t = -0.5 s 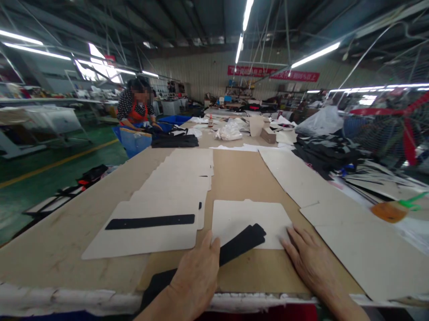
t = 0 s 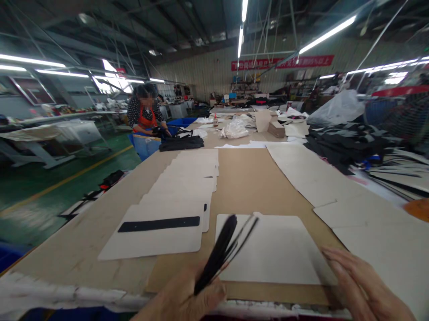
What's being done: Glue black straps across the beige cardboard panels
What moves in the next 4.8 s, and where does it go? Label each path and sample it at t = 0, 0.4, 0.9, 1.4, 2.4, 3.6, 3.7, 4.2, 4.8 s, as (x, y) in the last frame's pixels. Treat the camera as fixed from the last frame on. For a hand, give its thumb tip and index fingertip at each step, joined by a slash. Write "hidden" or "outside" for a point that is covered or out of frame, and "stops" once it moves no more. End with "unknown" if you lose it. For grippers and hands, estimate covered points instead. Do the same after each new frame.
bundle of black straps: (209, 272) (220, 267) (223, 271) (219, 273) (218, 237) (223, 238) (223, 239) (226, 251) (225, 239)
single black strap: hidden hidden (243, 247) (248, 261) (259, 246) (260, 241) (260, 241) (269, 251) (266, 247)
left hand: (223, 270)/(230, 282) (228, 263)/(243, 279) (236, 271)/(247, 288) (239, 272)/(241, 308) (221, 242)/(220, 239) (223, 238)/(222, 234) (222, 238)/(222, 234) (224, 251)/(228, 249) (221, 244)/(225, 243)
right hand: (329, 277)/(320, 254) (271, 237)/(264, 222) (262, 250)/(257, 230) (278, 254)/(279, 251) (310, 251)/(309, 251) (303, 241)/(300, 241) (303, 241)/(300, 241) (303, 243)/(304, 246) (302, 245)/(305, 250)

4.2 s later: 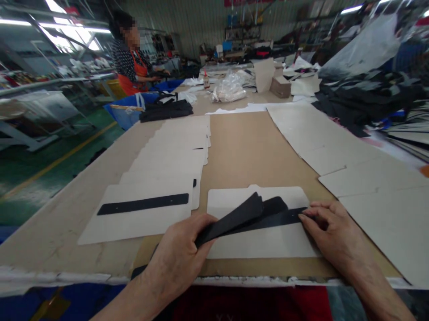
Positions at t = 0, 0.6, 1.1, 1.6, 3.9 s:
bundle of black straps: (216, 230) (216, 215) (216, 214) (221, 222) (96, 291)
single black strap: (265, 222) (261, 218) (262, 217) (274, 215) (171, 219)
beige cardboard panel: (260, 228) (260, 228) (260, 228) (260, 228) (144, 238)
left hand: (213, 230)/(219, 227) (211, 220)/(216, 218) (211, 219)/(216, 218) (209, 226)/(223, 217) (54, 295)/(98, 256)
right hand: (304, 214)/(303, 216) (303, 216)/(303, 219) (302, 216)/(305, 220) (302, 217)/(302, 216) (192, 210)/(201, 185)

